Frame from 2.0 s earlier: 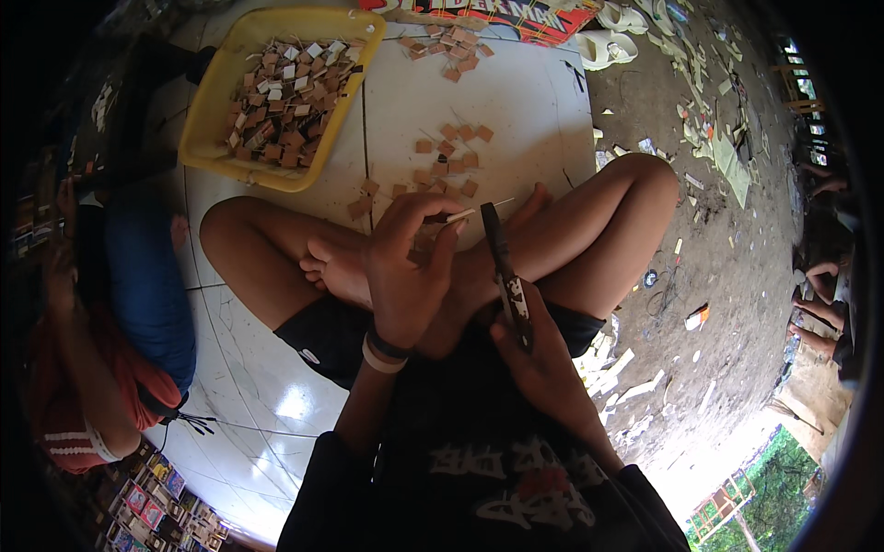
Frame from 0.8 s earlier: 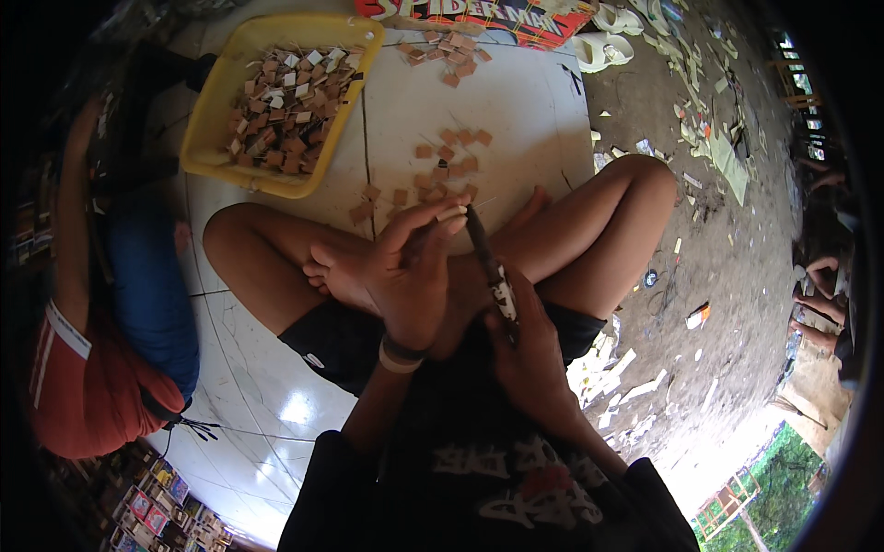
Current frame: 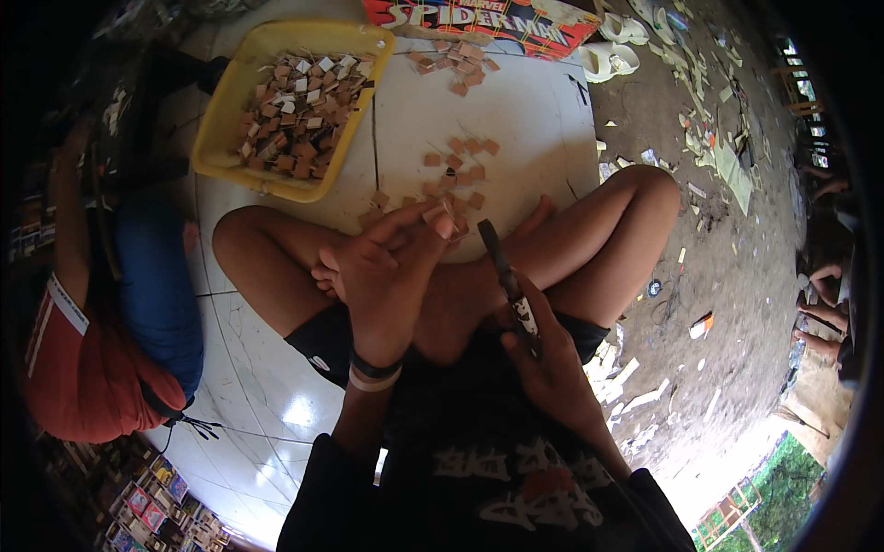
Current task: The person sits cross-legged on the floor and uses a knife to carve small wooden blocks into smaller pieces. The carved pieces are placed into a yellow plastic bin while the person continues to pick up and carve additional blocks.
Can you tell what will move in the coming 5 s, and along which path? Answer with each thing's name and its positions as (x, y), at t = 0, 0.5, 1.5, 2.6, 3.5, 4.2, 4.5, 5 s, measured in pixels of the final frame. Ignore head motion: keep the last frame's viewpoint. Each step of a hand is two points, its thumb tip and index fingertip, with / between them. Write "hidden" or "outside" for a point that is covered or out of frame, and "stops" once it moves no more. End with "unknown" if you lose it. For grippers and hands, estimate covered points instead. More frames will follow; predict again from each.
dark metal pliers with worn white handles: (514, 293) (515, 293) (499, 323) (508, 304) (507, 299) (558, 285) (553, 297) (546, 286)
small brown square piece with wire pin: (438, 217) (438, 216) (439, 244) (471, 245) (474, 242) hidden hidden hidden
left hand: (445, 223)/(440, 205) (444, 224)/(442, 208) (466, 256)/(474, 228) (467, 257)/(467, 229) (472, 253)/(477, 230) (459, 208)/(454, 193) (422, 174)/(418, 145) (432, 181)/(425, 165)
right hand: (506, 339)/(516, 276) (508, 335)/(517, 276) (495, 376)/(478, 337) (503, 365)/(488, 326) (501, 355)/(483, 342) (541, 324)/(544, 304) (536, 332)/(534, 309) (532, 332)/(534, 297)

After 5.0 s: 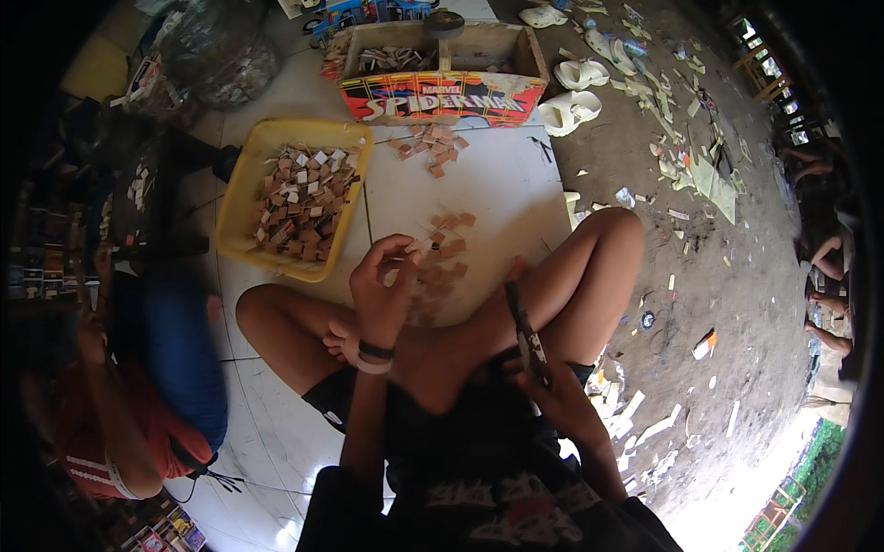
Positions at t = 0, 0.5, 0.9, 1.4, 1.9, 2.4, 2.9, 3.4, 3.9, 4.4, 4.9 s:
dark metal pliers with worn white handles: (526, 335) (504, 336) (506, 335) (487, 336) (510, 328) (496, 341) (500, 346) (496, 351) (493, 369) (493, 356) (492, 356)
small brown square piece with wire pin: (410, 254) (449, 290) (449, 294) (446, 293) (419, 282) (428, 287) (430, 285) (425, 299) (439, 294) (453, 301) (455, 304)
left hand: (417, 257)/(410, 244) (450, 298)/(448, 280) (449, 299)/(450, 282) (445, 296)/(442, 279) (416, 289)/(411, 272) (425, 292)/(423, 278) (431, 293)/(428, 282) (458, 303)/(457, 286) (447, 308)/(451, 297) (458, 314)/(455, 299) (458, 318)/(455, 301)
right hand: (517, 378)/(518, 347) (498, 383)/(500, 339) (498, 382)/(501, 333) (499, 375)/(495, 331) (508, 364)/(513, 313) (494, 379)/(497, 329) (498, 377)/(501, 328) (496, 384)/(496, 337) (499, 415)/(472, 390) (492, 408)/(484, 368) (490, 405)/(477, 373)

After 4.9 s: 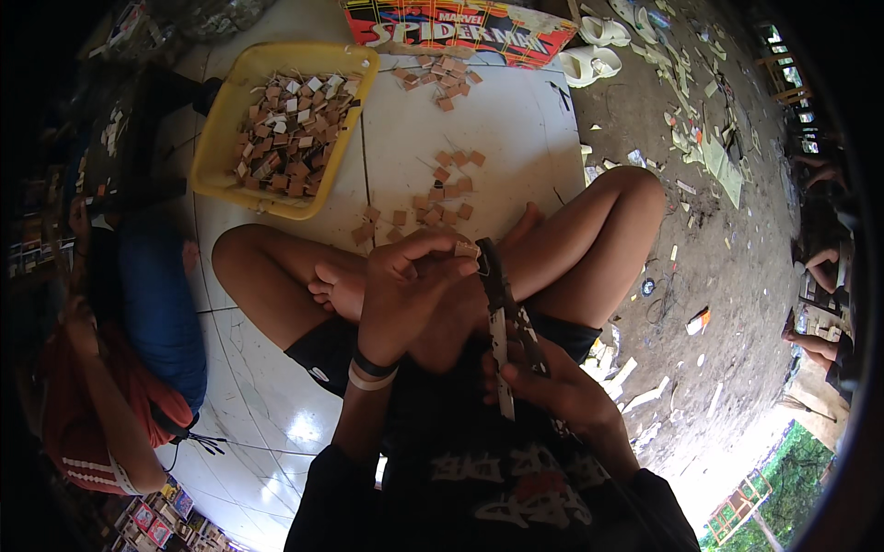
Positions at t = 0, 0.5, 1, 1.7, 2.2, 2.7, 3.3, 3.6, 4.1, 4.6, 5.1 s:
dark metal pliers with worn white handles: (504, 312) (510, 313) (542, 292) (520, 296) (504, 297) (504, 297) (501, 304) (498, 306) (508, 297) (498, 296) (488, 298)
small brown square piece with wire pin: hidden hidden hidden (433, 204) (448, 234) (454, 241) (456, 244) (453, 256) (423, 226) (445, 233) (440, 241)
left hand: (469, 266)/(467, 246) (476, 275)/(478, 258) (444, 177)/(442, 167) (441, 210)/(442, 195) (450, 244)/(455, 221) (453, 249)/(461, 226) (464, 252)/(463, 225) (449, 255)/(450, 232) (426, 233)/(421, 212) (450, 247)/(435, 221) (444, 251)/(428, 226)
right hand: (502, 368)/(484, 330) (496, 354)/(489, 337) (526, 327)/(527, 293) (507, 342)/(513, 298) (495, 349)/(498, 302) (495, 350)/(497, 303) (490, 356)/(490, 309) (501, 345)/(506, 291) (509, 339)/(514, 277) (498, 338)/(503, 277) (495, 340)/(496, 269)

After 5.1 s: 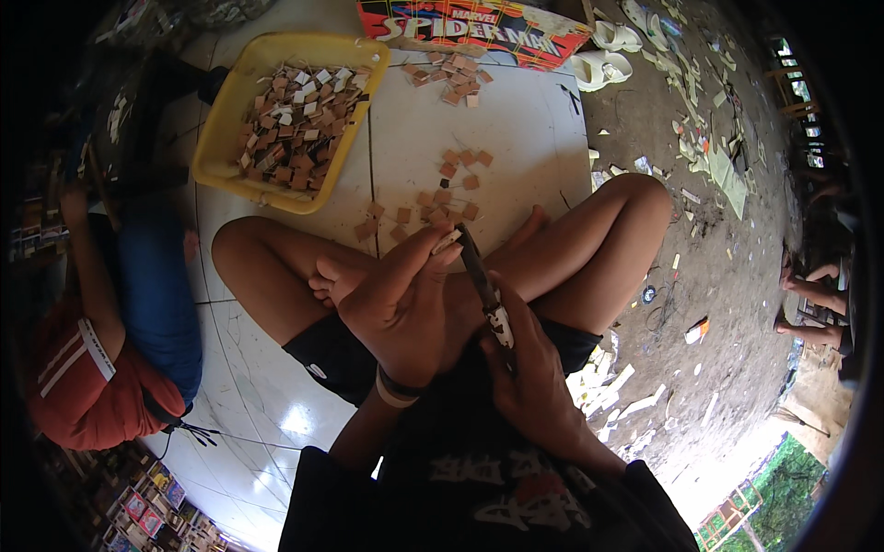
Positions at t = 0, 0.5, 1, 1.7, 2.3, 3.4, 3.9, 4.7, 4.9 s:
dark metal pliers with worn white handles: (492, 301) (500, 285) (504, 294) (497, 302) (491, 329) (499, 316) (506, 316) (534, 292) (534, 285)
small brown square piece with wire pin: (446, 241) (435, 227) (423, 232) (426, 235) (440, 241) (465, 259) (480, 260) hidden hidden
left hand: (450, 251)/(435, 226) (437, 238)/(424, 217) (427, 235)/(424, 223) (459, 245)/(450, 217) (434, 240)/(437, 236) (462, 270)/(460, 253) (474, 267)/(477, 252) (379, 221)/(370, 213) (384, 217)/(380, 211)
right hand: (497, 344)/(502, 272) (498, 332)/(508, 263) (502, 342)/(502, 275) (491, 351)/(488, 295) (492, 379)/(473, 329) (495, 379)/(476, 341) (487, 358)/(481, 351) (521, 319)/(518, 300) (520, 319)/(516, 296)

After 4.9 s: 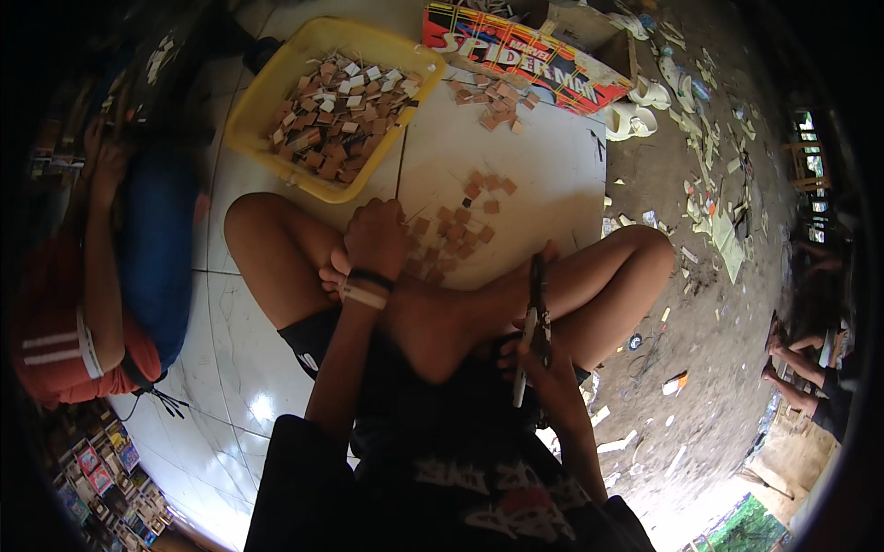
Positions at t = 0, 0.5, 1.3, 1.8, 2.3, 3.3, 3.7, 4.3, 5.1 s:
dark metal pliers with worn white handles: (536, 315) (508, 320) (507, 321) (506, 326) (487, 311) (511, 322) (510, 341) (516, 336) (522, 337)
small brown square piece with wire pin: hidden (467, 263) (467, 264) (474, 261) (463, 246) (458, 241) (474, 250) (480, 254) (506, 275)
left hand: (401, 224)/(398, 217) (472, 266)/(474, 252) (467, 270)/(474, 254) (476, 267)/(482, 246) (462, 255)/(456, 235) (461, 250)/(457, 234) (491, 265)/(497, 241) (478, 265)/(476, 245) (499, 285)/(504, 264)
right hand: (518, 345)/(517, 323) (499, 358)/(513, 310) (497, 360)/(507, 316) (493, 364)/(495, 329) (481, 353)/(495, 309) (498, 355)/(514, 307) (503, 386)/(487, 343) (502, 385)/(504, 340) (504, 393)/(493, 354)

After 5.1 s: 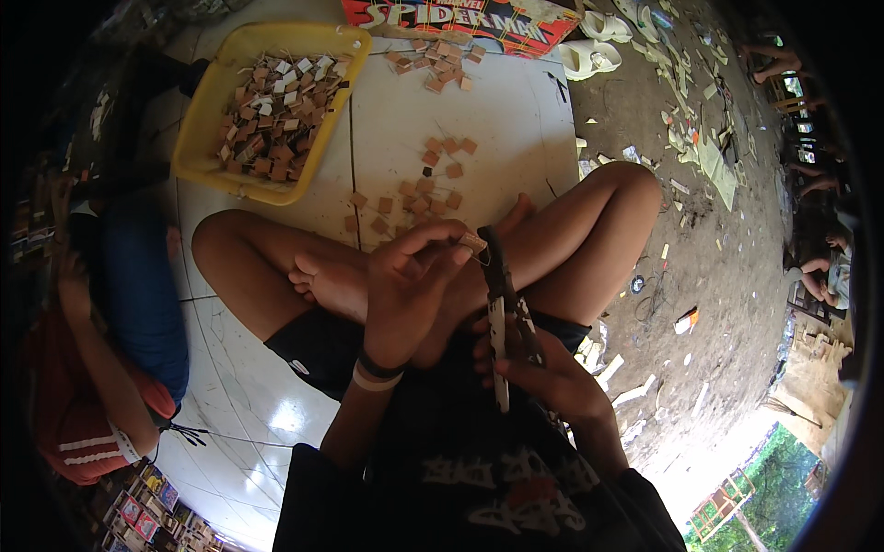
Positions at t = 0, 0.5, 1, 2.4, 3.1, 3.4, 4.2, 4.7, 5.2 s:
dark metal pliers with worn white handles: (506, 304) (501, 301) (524, 265) (423, 167) (467, 158) (526, 223) (492, 266) (485, 276) (479, 274)
small brown square piece with wire pin: (471, 241) (474, 242) (433, 206) hidden hidden hidden hidden hidden hidden
small brown square piece with wire pin: hidden hidden hidden hidden hidden hidden (428, 197) (430, 213) (424, 215)
left hand: (466, 254)/(467, 230) (467, 251)/(471, 229) (431, 215)/(430, 205) (393, 146)/(388, 141) (397, 142)/(390, 142) (417, 99)/(411, 87) (424, 209)/(424, 189) (425, 226)/(425, 204) (415, 228)/(419, 205)
right hand: (494, 367)/(479, 326) (480, 360)/(474, 336) (508, 310)/(516, 273) (438, 200)/(416, 143) (462, 193)/(458, 156) (512, 249)/(511, 205) (489, 326)/(504, 252) (486, 335)/(497, 261) (482, 337)/(492, 261)

